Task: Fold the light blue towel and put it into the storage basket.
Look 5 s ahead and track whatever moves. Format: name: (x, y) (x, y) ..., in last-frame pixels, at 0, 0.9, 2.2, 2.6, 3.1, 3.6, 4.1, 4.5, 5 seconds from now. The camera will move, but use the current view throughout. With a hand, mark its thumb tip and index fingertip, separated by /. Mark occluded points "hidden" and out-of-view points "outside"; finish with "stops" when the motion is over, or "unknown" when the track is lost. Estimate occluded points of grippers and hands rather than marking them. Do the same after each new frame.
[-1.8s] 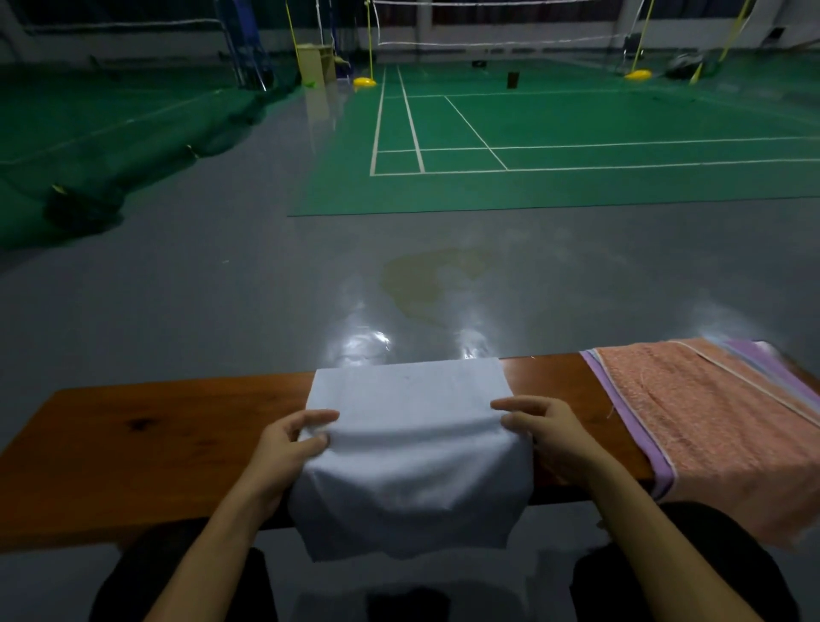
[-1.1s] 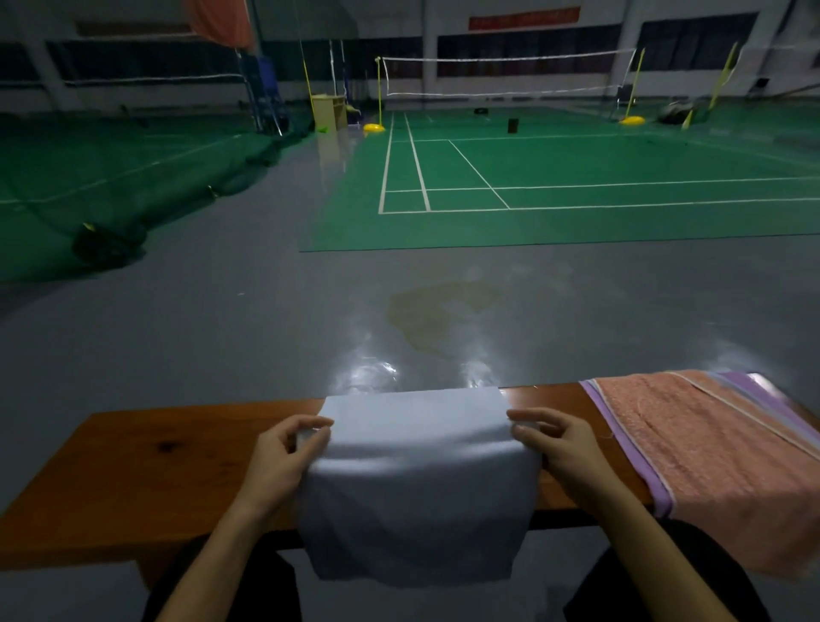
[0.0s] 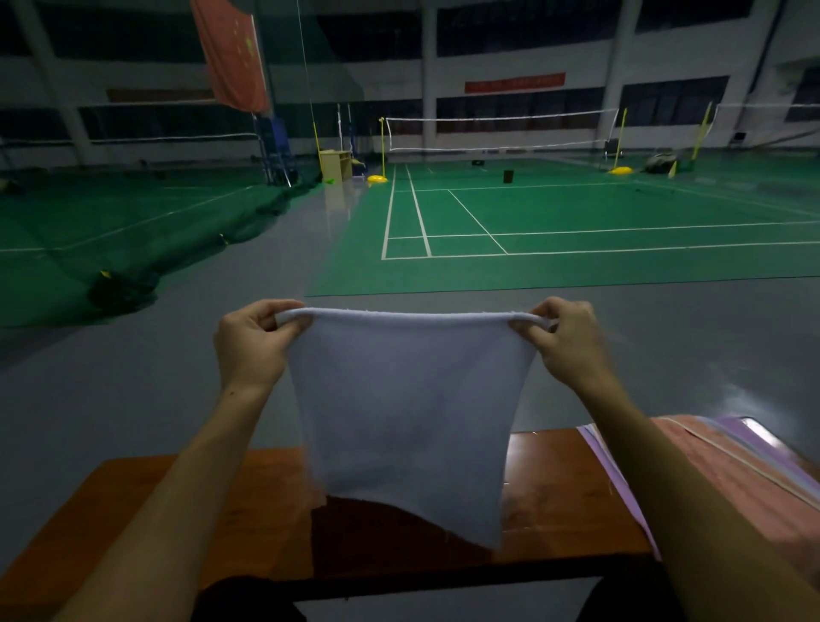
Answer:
light blue towel: (410, 413) (437, 518) (420, 506) (422, 513) (422, 515) (411, 503) (398, 511) (405, 513) (407, 513)
left hand: (306, 314)/(297, 305) (320, 380)/(318, 384) (410, 504)/(395, 471) (396, 507)/(382, 464) (431, 510)/(437, 487) (480, 493)/(483, 465) (452, 485)/(451, 484) (433, 467)/(430, 462) (417, 456)/(414, 451)
right hand: (512, 317)/(527, 322) (547, 384)/(555, 393) (432, 503)/(439, 471) (452, 505)/(462, 463) (509, 506)/(528, 522) (481, 481)/(492, 473) (459, 501)/(466, 495) (472, 521)/(471, 514) (465, 497)/(464, 494)

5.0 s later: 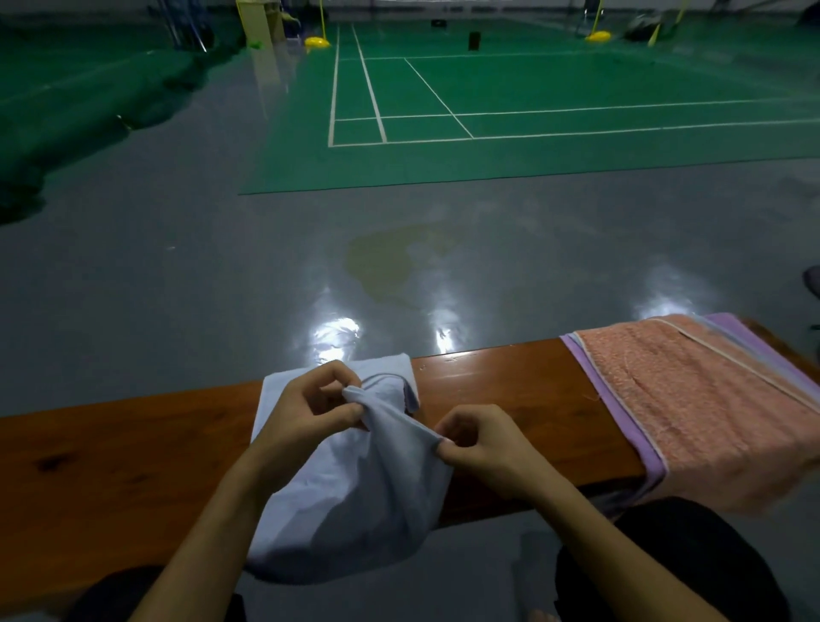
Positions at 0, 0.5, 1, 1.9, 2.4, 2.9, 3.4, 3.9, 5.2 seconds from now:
light blue towel: (359, 475) (345, 471) (342, 469) (345, 426) (368, 429) (395, 486) (389, 440) (387, 457) (385, 439)
left hand: (368, 405)/(364, 397) (335, 397)/(325, 392) (335, 410)/(323, 408) (280, 304)/(257, 271) (240, 249)/(238, 255) (315, 328)/(307, 328) (339, 316)/(333, 330) (349, 378)/(351, 362) (348, 512)/(343, 453)
right hand: (434, 442)/(432, 438) (397, 403)/(397, 401) (424, 386)/(422, 376) (417, 309)/(421, 309) (449, 261)/(461, 258) (464, 328)/(464, 321) (418, 331)/(415, 332) (422, 373)/(425, 351) (434, 496)/(429, 452)

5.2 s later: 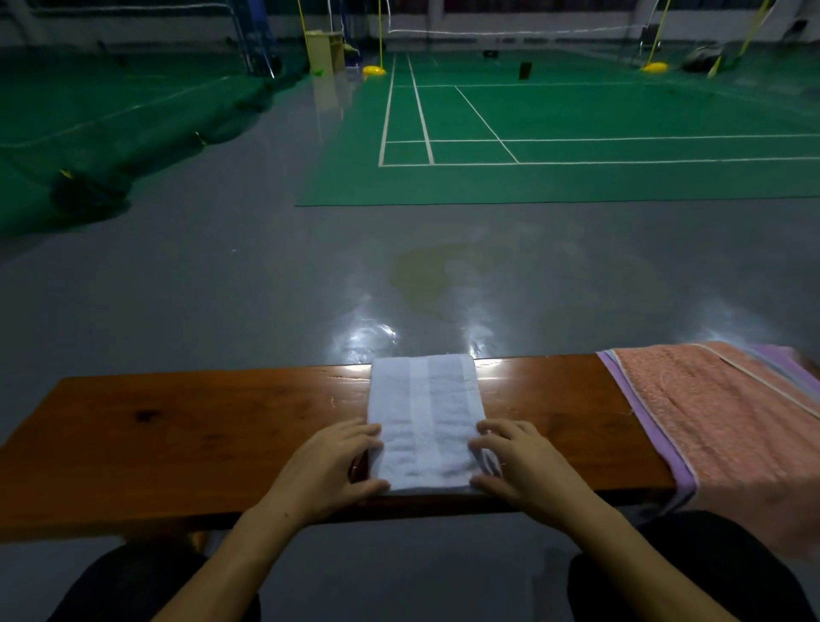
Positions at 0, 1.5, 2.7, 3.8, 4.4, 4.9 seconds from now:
light blue towel: (427, 425) (436, 453) (425, 441) (425, 434) (424, 405) (422, 436)
left hand: (391, 483)/(388, 433) (404, 439)/(401, 427) (416, 421)/(405, 392) (397, 496)/(393, 439) (376, 433)/(380, 419) (374, 409)/(359, 425)
right hand: (468, 479)/(465, 441) (467, 427)/(460, 425) (430, 418)/(432, 391) (459, 488)/(457, 435) (465, 431)/(462, 418) (461, 417)/(484, 422)

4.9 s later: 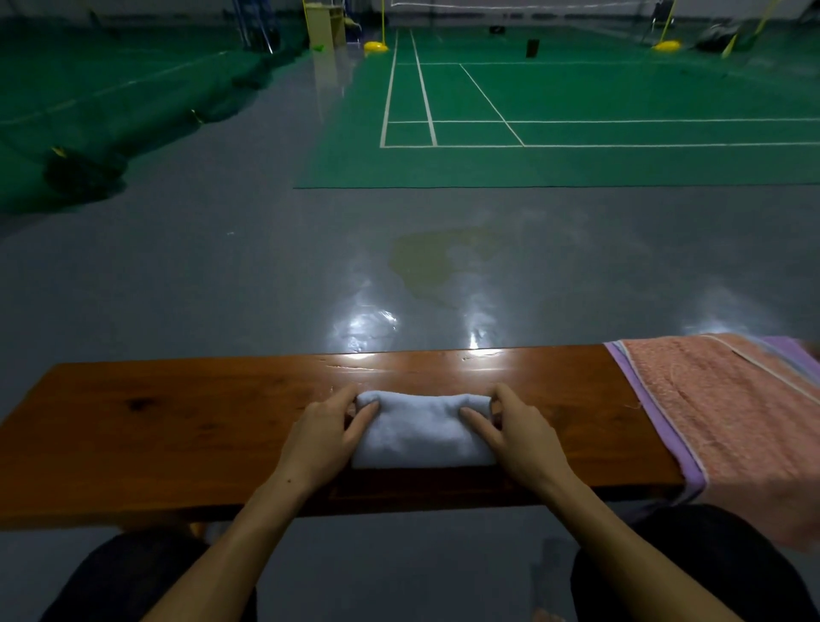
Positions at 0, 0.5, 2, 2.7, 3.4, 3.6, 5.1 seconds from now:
light blue towel: (424, 430) (426, 432) (408, 444) (325, 391) outside outside outside
left hand: (374, 401)/(359, 417) (378, 400)/(372, 384) (398, 398)/(383, 387) (293, 348)/(278, 345) outside outside outside
right hand: (465, 410)/(488, 416) (459, 397)/(484, 387) (412, 413)/(414, 411) (382, 412)/(384, 398) outside outside outside

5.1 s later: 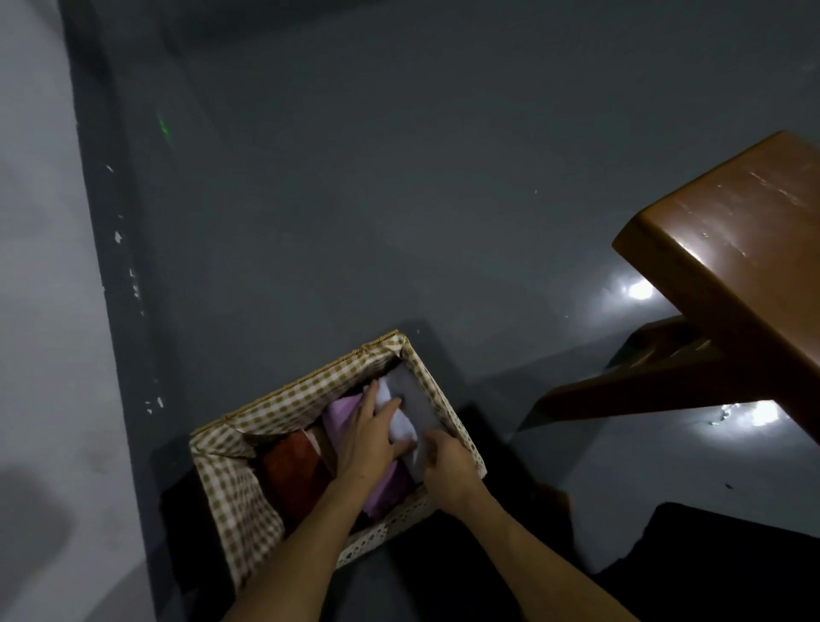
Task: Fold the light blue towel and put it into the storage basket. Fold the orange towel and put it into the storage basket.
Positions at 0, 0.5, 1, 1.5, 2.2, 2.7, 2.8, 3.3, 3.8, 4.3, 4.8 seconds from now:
left hand: (412, 438)/(396, 395) (401, 398)/(389, 382) outside unknown
right hand: (418, 452)/(418, 452) (438, 446)/(433, 427) outside unknown

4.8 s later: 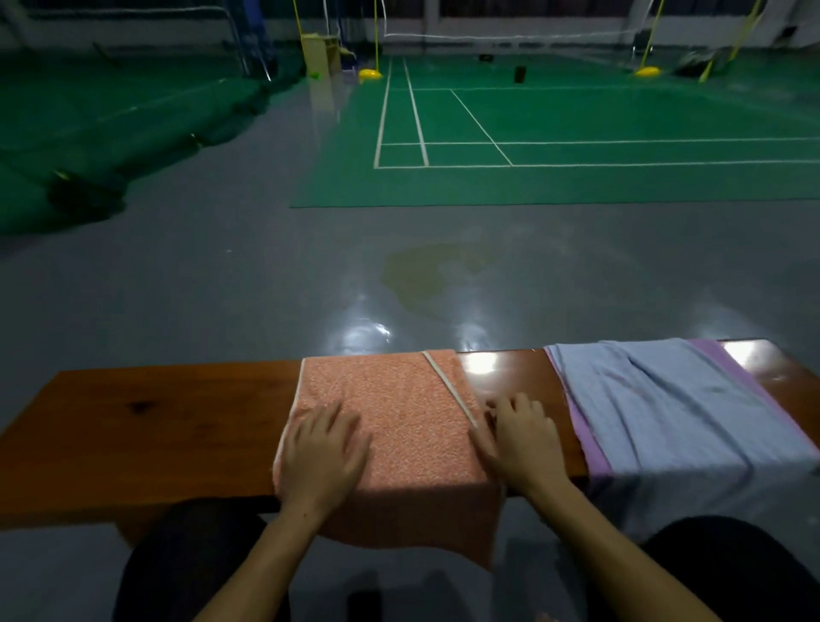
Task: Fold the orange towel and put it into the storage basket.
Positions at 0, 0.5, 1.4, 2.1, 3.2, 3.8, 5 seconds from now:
orange towel: (393, 449) (398, 446) (405, 413) (401, 302) (437, 358) (403, 430) (398, 422)
left hand: (365, 432)/(356, 411) (312, 401)/(308, 416) (282, 288)/(290, 258) (280, 200)/(267, 170) (251, 207)/(249, 242) (292, 305)/(281, 337) (381, 412)/(362, 376)
right hand: (473, 419)/(491, 414) (491, 398)/(491, 423) (522, 292)/(519, 290) (542, 217)/(559, 181) (595, 253)/(601, 264) (505, 327)/(529, 338) (446, 406)/(464, 373)

